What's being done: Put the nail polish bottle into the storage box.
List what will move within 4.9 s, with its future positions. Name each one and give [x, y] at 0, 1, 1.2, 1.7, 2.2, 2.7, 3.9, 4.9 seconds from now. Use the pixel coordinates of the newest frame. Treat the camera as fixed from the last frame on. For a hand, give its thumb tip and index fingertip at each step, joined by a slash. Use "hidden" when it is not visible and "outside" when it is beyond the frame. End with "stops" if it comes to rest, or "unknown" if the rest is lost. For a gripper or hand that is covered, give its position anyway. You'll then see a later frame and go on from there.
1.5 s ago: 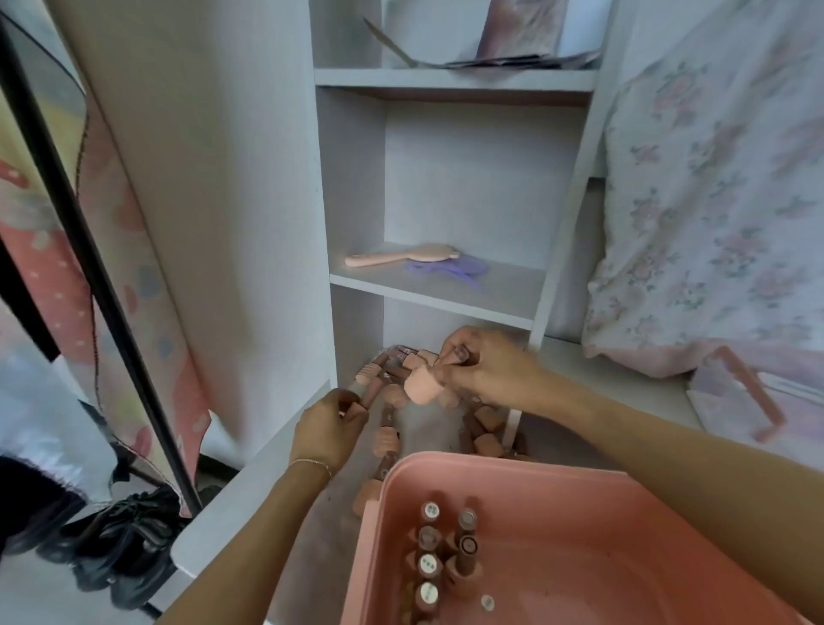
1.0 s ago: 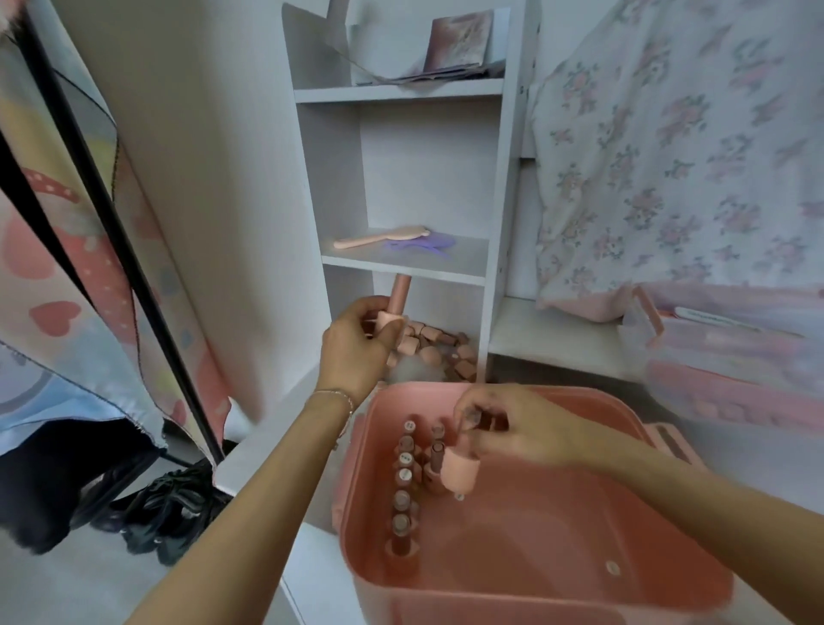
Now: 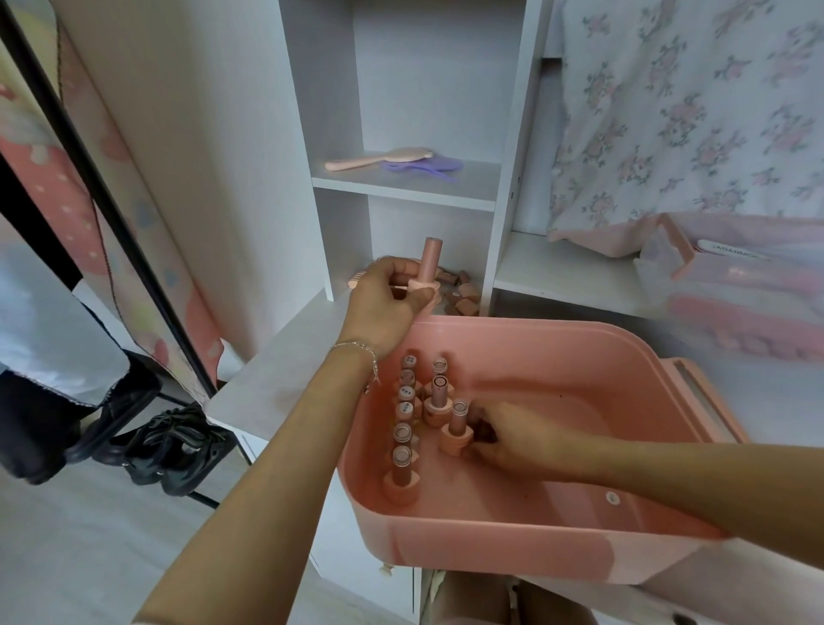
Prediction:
pink nail polish bottle: [456, 430] [436, 419] [435, 418] [434, 417] [436, 409] stops
pink nail polish bottle: [425, 276] [424, 275] [424, 274] [425, 276] [424, 277] [466, 305] [469, 437] [441, 439]
left hand: [434, 284]/[424, 267] [432, 282]/[422, 264] [433, 283]/[422, 265] [433, 285]/[423, 265] [432, 286]/[424, 266] [465, 317]/[482, 290] [427, 310]/[439, 317] [427, 310]/[438, 317]
right hand: [460, 440]/[464, 431] [451, 435]/[461, 433] [446, 433]/[452, 434] [446, 436]/[456, 436] [461, 433]/[473, 444] [485, 272]/[486, 270] [484, 459]/[479, 432] [446, 452]/[449, 436]

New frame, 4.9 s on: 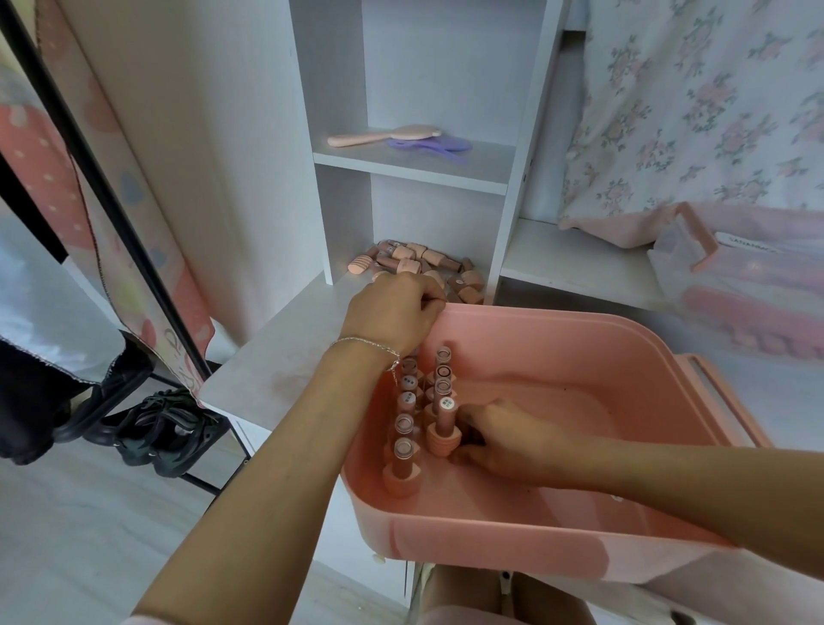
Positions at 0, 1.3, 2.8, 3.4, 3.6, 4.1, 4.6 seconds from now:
left hand: [434, 297]/[445, 305] [434, 296]/[448, 302] [435, 296]/[448, 300] [434, 290]/[446, 301] [409, 267]/[422, 263] [383, 300]/[369, 314] [372, 300]/[369, 292]
right hand: [449, 444]/[452, 427] [441, 412]/[423, 400] [439, 415]/[424, 405] [461, 366]/[443, 350] [478, 315]/[458, 298] [447, 292]/[439, 287] [437, 314]/[431, 304]

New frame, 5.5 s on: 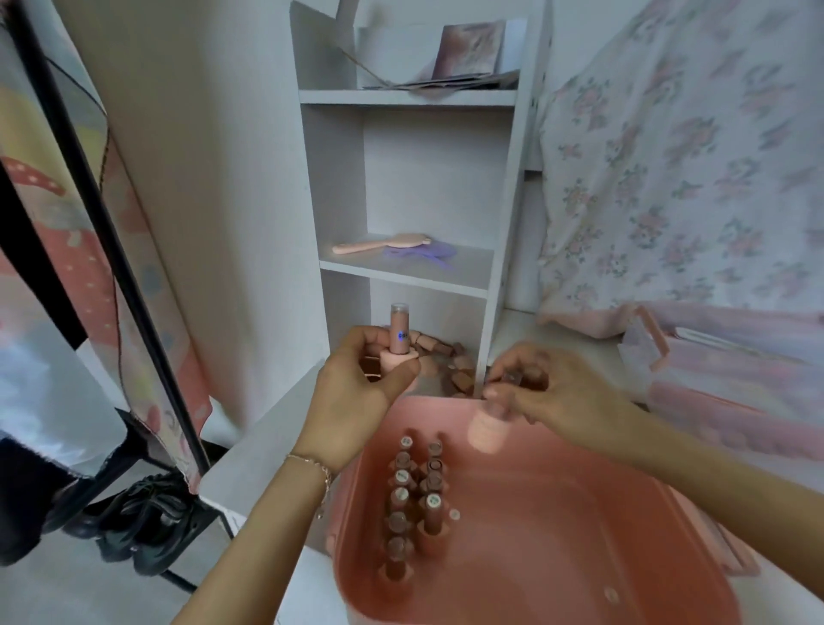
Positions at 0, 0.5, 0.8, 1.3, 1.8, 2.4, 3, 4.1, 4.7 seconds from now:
pink nail polish bottle: [491, 424] [505, 574] [505, 583] [470, 584] [443, 573] [432, 569] [433, 569] [433, 556] [435, 555]
pink nail polish bottle: [399, 348] [409, 404] [404, 404] [415, 412] stops
left hand: [416, 359]/[402, 341] [426, 412]/[412, 396] [422, 413]/[407, 395] [433, 422]/[419, 403] [433, 422]/[418, 401] [434, 421]/[416, 402] [433, 422]/[417, 403] stops
right hand: [477, 389]/[486, 388] [484, 545]/[474, 536] [492, 546]/[463, 530] [466, 560]/[452, 542] [444, 547]/[433, 532] [432, 537]/[422, 523] [439, 546]/[429, 531] [426, 569]/[448, 561] [443, 582]/[475, 575]

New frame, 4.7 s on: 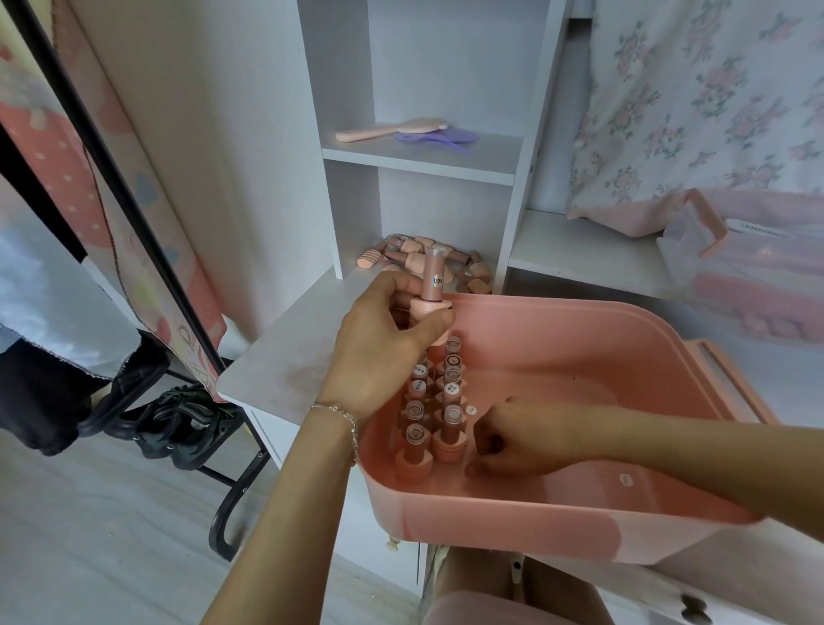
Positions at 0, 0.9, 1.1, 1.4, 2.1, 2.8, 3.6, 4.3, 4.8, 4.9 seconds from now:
pink nail polish bottle: [431, 296] [496, 342] [511, 370] [503, 450] [482, 468] [453, 459] stops
left hand: [453, 311]/[439, 290] [507, 338]/[497, 298] [449, 299]/[446, 275] [405, 307]/[387, 287] [378, 315]/[405, 305] stops
right hand: [459, 461]/[490, 457] [505, 314]/[508, 315] [521, 332]/[524, 333] [503, 430]/[498, 419] [485, 444]/[469, 433] [455, 439]/[448, 423] [428, 436]/[414, 419] [419, 437]/[405, 423] [463, 444]/[451, 431] [460, 441]/[449, 435]

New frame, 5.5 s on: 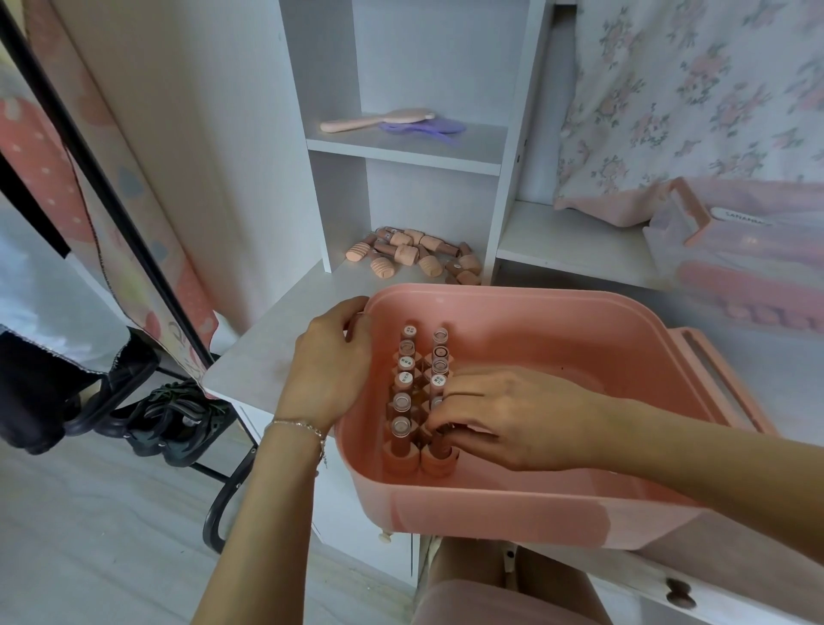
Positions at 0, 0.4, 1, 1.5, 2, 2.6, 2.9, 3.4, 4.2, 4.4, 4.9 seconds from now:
pink nail polish bottle: [430, 262] [430, 262] [430, 262] [423, 248] [413, 248] [469, 215] [482, 342] [483, 361] [472, 359] stops
pink nail polish bottle: [382, 265] [382, 265] [382, 265] [374, 254] [375, 260] [382, 198] [432, 223] [442, 238] stops
left hand: [363, 307]/[391, 297] [364, 308]/[392, 301] [369, 263]/[368, 261] [381, 254]/[374, 228] [369, 267]/[366, 239] [395, 205]/[387, 192] [448, 232]/[440, 220] [453, 245]/[445, 230] stops
right hand: [449, 433]/[435, 428] [445, 392]/[422, 371] [442, 243]/[435, 245] [413, 248]/[416, 232] [410, 253]/[409, 248] [450, 212]/[461, 211] [469, 352]/[486, 346] [475, 363]/[482, 359] [473, 354]/[479, 357] [473, 357]/[479, 356] [466, 348]/[477, 351]

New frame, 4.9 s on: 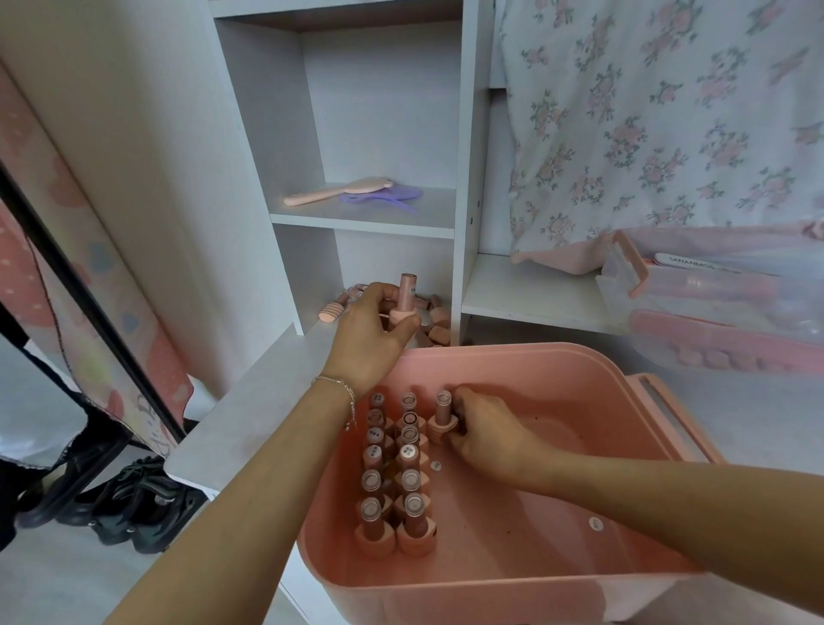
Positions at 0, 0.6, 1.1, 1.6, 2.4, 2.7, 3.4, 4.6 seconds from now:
pink nail polish bottle: [404, 305] [431, 313] [486, 356] [465, 448] [453, 441] [449, 441] [447, 440] [473, 456]
left hand: [417, 314]/[408, 296] [443, 329]/[439, 295] [434, 310]/[439, 290] [441, 339]/[436, 358] [439, 338]/[432, 358] [439, 337]/[436, 357] [439, 336]/[438, 349] [356, 373]/[339, 356]
right hand: [438, 408]/[449, 411] [466, 314]/[473, 295] [500, 313]/[504, 317] [457, 434]/[463, 416] [456, 445]/[465, 437] [449, 447]/[462, 438] [456, 448]/[459, 436] [425, 351]/[420, 328]

